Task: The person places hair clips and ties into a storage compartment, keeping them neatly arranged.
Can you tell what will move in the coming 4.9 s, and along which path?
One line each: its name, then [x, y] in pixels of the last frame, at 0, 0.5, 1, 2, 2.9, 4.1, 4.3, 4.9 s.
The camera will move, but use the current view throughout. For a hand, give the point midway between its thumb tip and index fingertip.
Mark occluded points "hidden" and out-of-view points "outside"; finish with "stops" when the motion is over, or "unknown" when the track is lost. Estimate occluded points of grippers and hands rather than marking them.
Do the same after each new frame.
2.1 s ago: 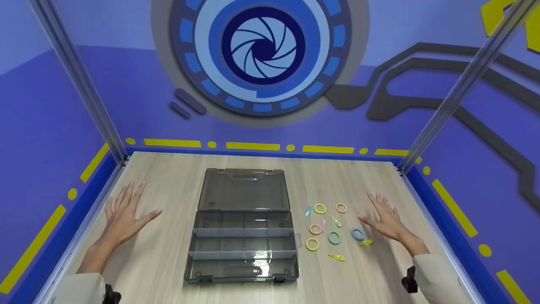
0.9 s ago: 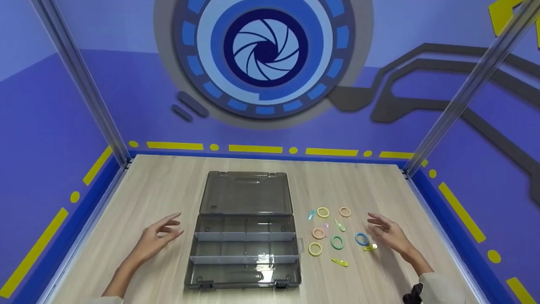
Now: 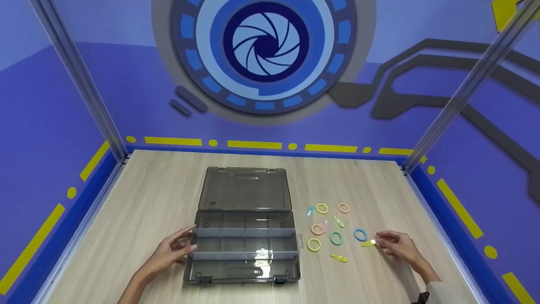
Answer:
yellow hair clip: [369, 243] [368, 245] [367, 245] [374, 239] [370, 242] [373, 233] [365, 229] [331, 223]
right hand: [379, 241] [373, 246] [373, 245] [378, 245] [375, 247] [375, 236] [368, 231] [335, 226]

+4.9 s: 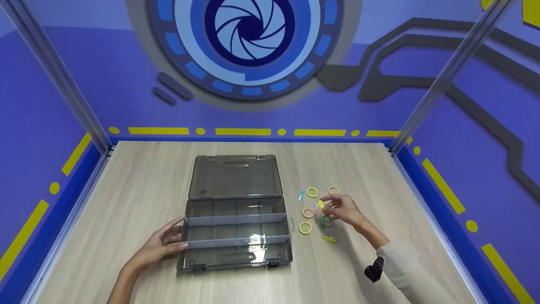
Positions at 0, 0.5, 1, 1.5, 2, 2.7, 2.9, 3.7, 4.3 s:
yellow hair clip: [321, 206] [301, 209] [285, 207] [269, 208] [254, 212] [225, 226] [217, 228] [195, 234] [191, 236]
right hand: [325, 208] [306, 211] [290, 210] [275, 210] [259, 214] [230, 227] [222, 230] [202, 236] [199, 238]

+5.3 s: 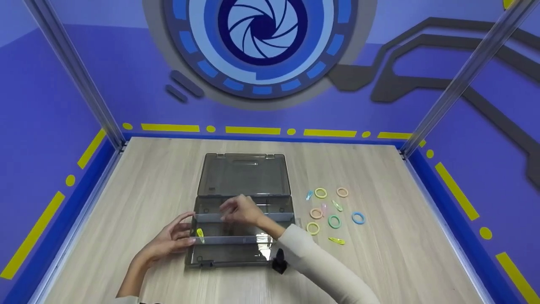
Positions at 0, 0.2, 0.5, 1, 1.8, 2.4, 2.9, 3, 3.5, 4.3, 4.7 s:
right hand: [225, 217] [241, 209] [270, 203] [323, 205] [344, 247] [344, 242] [337, 241] stops

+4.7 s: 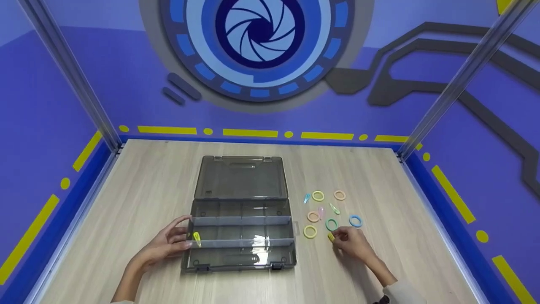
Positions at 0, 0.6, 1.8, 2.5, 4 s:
yellow hair clip: [331, 238] [321, 232] [288, 216] [263, 217] [231, 227]
right hand: [335, 241] [325, 238] [293, 217] [269, 219] [235, 229]

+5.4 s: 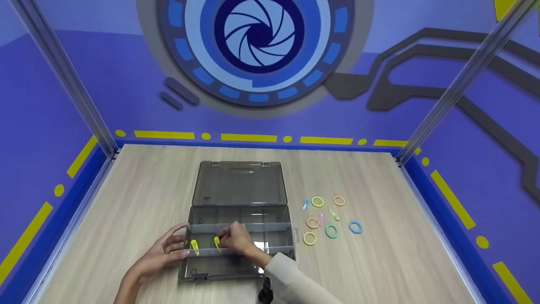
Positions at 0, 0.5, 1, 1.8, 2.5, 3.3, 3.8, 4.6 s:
peach hair tie: [313, 223] [313, 223] [313, 223] [313, 223] [313, 223] [313, 223] [322, 214] [320, 219]
right hand: [224, 243] [224, 242] [236, 237] [304, 217] [330, 219] [323, 220] stops

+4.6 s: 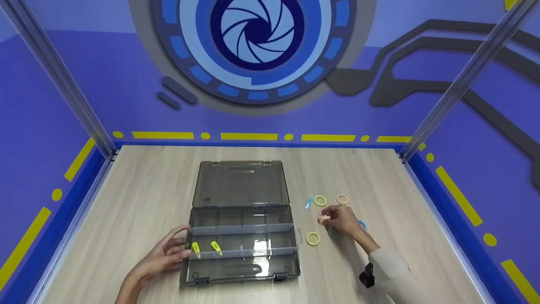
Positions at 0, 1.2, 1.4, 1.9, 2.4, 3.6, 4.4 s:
pink hair clip: [325, 218] [324, 214] [325, 211] [325, 210] [313, 209] [262, 226] [244, 240]
right hand: [325, 221] [326, 217] [326, 214] [329, 211] [317, 211] [266, 229] [250, 244]

